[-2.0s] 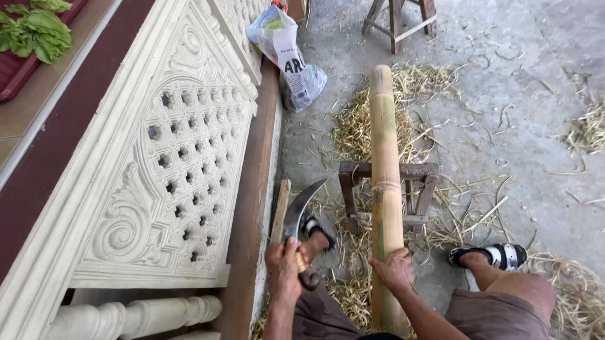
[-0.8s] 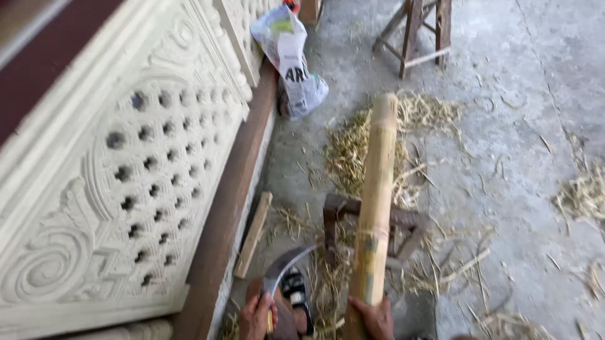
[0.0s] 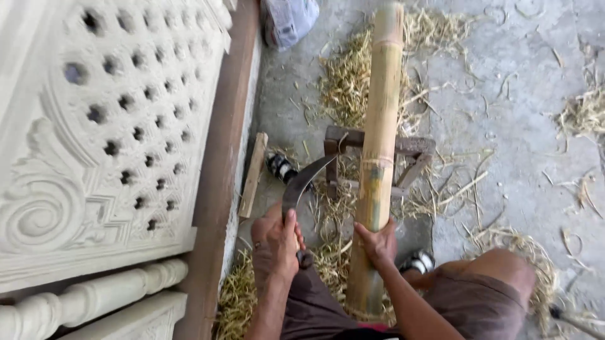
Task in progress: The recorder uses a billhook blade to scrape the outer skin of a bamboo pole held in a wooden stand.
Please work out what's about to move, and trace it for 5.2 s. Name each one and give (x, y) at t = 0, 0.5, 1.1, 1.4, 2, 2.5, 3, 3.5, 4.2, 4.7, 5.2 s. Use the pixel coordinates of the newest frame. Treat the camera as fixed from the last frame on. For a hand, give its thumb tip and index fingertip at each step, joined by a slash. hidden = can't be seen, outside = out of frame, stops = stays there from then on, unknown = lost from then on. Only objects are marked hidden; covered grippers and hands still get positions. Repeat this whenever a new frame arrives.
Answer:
curved billhook with wooden handle: (291, 196) (357, 175) (364, 155) (365, 141) (365, 165) (364, 160) (364, 166) (362, 168) (361, 217) (369, 157) (365, 213)
left hand: (291, 214)/(296, 228) (345, 182)/(339, 193) (354, 153)/(344, 168) (355, 146)/(350, 160) (355, 165)/(348, 181) (352, 159)/(348, 173) (353, 166)/(347, 183) (350, 170)/(346, 184) (349, 211)/(334, 223) (361, 160)/(345, 171) (356, 214)/(339, 225)
right hand: (356, 228)/(389, 221) (407, 178)/(420, 172) (391, 157)/(401, 166) (389, 146)/(399, 154) (391, 162)/(403, 171) (387, 159)/(401, 165) (386, 158)/(394, 165) (383, 158)/(390, 165) (388, 221)/(401, 231) (386, 162)/(396, 166) (390, 220)/(398, 229)

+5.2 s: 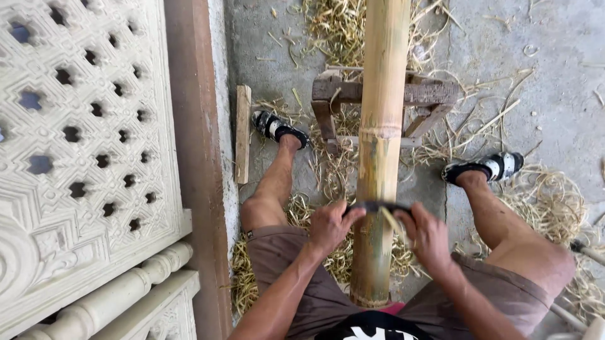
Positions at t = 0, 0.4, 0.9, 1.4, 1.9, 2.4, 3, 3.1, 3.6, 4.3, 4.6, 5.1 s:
curved billhook with wooden handle: (371, 206) (373, 146) (369, 220) (381, 145) (386, 160) (377, 236) (388, 138) (389, 153) (381, 262) (391, 167) (384, 249) (386, 147)
left hand: (360, 214)/(341, 221) (365, 153)/(349, 162) (362, 227)/(341, 231) (372, 153)/(354, 162) (378, 168)/(357, 171) (372, 242)/(353, 246) (380, 146)/(361, 153) (384, 161)/(360, 165) (385, 271)/(360, 267) (386, 171)/(363, 176) (384, 260)/(360, 262) (378, 154)/(359, 162)
right hand: (400, 214)/(409, 222) (402, 151)/(411, 159) (397, 230)/(406, 240) (406, 152)/(412, 156) (407, 167)/(421, 172) (402, 253)/(408, 257) (408, 145)/(418, 152) (407, 161)/(421, 166) (402, 280)/(404, 276) (408, 168)/(419, 173) (405, 260)/(413, 263) (409, 154)/(418, 158)

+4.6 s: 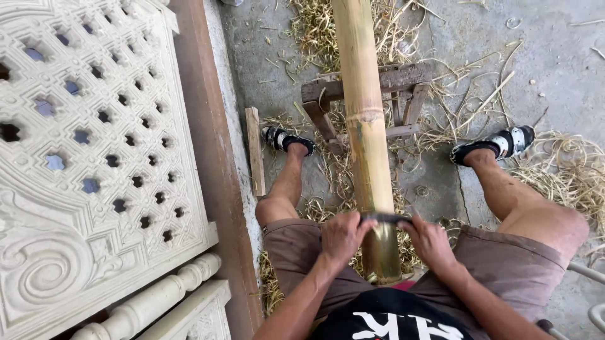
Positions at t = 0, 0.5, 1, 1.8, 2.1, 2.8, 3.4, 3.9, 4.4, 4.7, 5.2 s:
curved billhook with wooden handle: (379, 217) (363, 123) (369, 195) (348, 87) (351, 112) (361, 162) (356, 113) (370, 218) (352, 115) (357, 188) (352, 126)
left hand: (376, 224)/(355, 230) (354, 129)/(341, 141) (362, 203)/(345, 209) (340, 95)/(333, 108) (341, 122)/(335, 135) (352, 169)/(345, 176) (348, 120)/(339, 130) (355, 214)/(343, 217) (344, 120)/(336, 130) (354, 196)/(345, 200) (341, 134)/(335, 149)
right hand: (402, 226)/(413, 230) (385, 125)/(396, 128) (392, 205)/(407, 211) (373, 85)/(390, 90) (376, 110)/(392, 114) (386, 161)/(400, 160) (381, 109)/(397, 112) (396, 226)/(407, 232) (378, 113)/(395, 119) (385, 201)/(389, 194) (381, 123)/(393, 129)

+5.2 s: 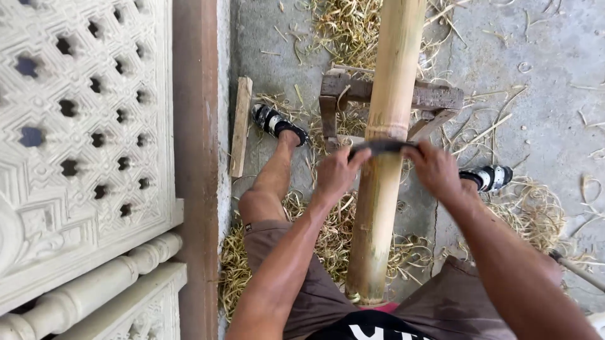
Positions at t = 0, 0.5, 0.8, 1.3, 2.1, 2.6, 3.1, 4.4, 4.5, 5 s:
curved billhook with wooden handle: (377, 145) (386, 93) (378, 137) (343, 161) (401, 92) (380, 118) (384, 123) (400, 98) (397, 111) (394, 107)
left hand: (366, 154)/(352, 166) (377, 103)/(357, 114) (369, 146)/(355, 157) (340, 183)/(341, 196) (397, 96)/(374, 108) (366, 135)/(352, 150) (377, 135)/(358, 150) (387, 104)/(367, 116) (385, 117)/(365, 127) (388, 115)/(366, 121)
right hand: (408, 150)/(416, 159) (412, 98)/(422, 105) (407, 140)/(414, 150) (353, 159)/(359, 150) (423, 102)/(435, 109) (437, 110)/(435, 114) (422, 114)/(428, 124) (423, 101)/(430, 111) (422, 114)/(430, 119) (417, 111)/(423, 123)

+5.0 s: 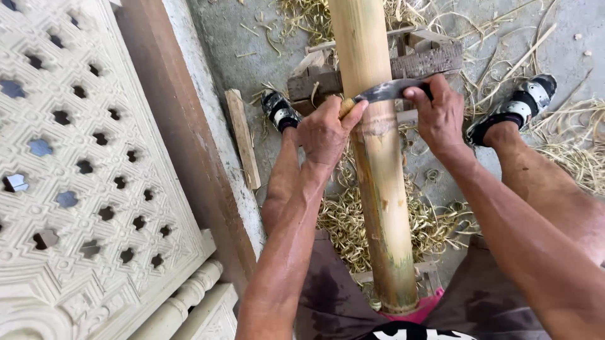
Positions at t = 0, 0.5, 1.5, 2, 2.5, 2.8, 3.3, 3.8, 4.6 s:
curved billhook with wooden handle: (375, 93) (379, 157) (325, 160) (322, 178) (329, 168) (323, 188) (329, 176) (327, 183) (331, 179)
left hand: (364, 110)/(344, 121) (362, 169)/(347, 181) (331, 176)/(333, 189) (325, 198)/(329, 212) (333, 187)/(333, 198) (324, 208)/(326, 226) (332, 197)/(336, 212) (335, 194)/(337, 203) (339, 193)/(344, 199)
right hand: (406, 88)/(421, 95) (412, 153)/(419, 158) (310, 127)/(335, 136) (311, 159)/(336, 167) (317, 134)/(342, 146) (315, 169)/(338, 179) (311, 150)/(332, 158) (312, 157)/(335, 164) (311, 156)/(332, 164)

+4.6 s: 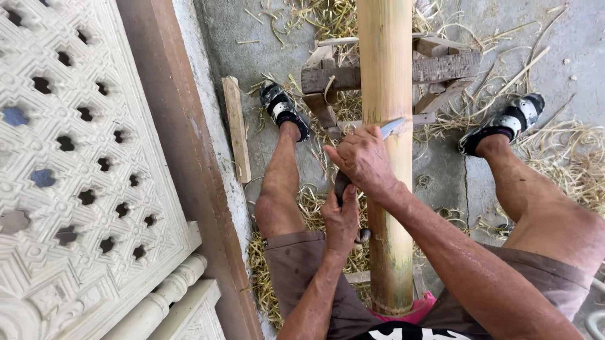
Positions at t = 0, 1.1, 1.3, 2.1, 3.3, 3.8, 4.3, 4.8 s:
curved billhook with wooden handle: (344, 176) (346, 167) (346, 169) (350, 154) (349, 214) (353, 160) (345, 191) (351, 159)
left hand: (352, 191)/(353, 198) (353, 173)/(353, 183) (353, 179)/(354, 188) (357, 166)/(354, 170) (354, 219)/(352, 222) (359, 168)/(358, 176) (351, 204)/(352, 216) (357, 169)/(356, 178)
right hand: (326, 151)/(347, 160) (330, 136)/(351, 147) (329, 142)/(350, 152) (335, 127)/(358, 138) (336, 184)/(355, 194) (330, 143)/(356, 152) (327, 179)/(344, 187) (328, 142)/(353, 153)

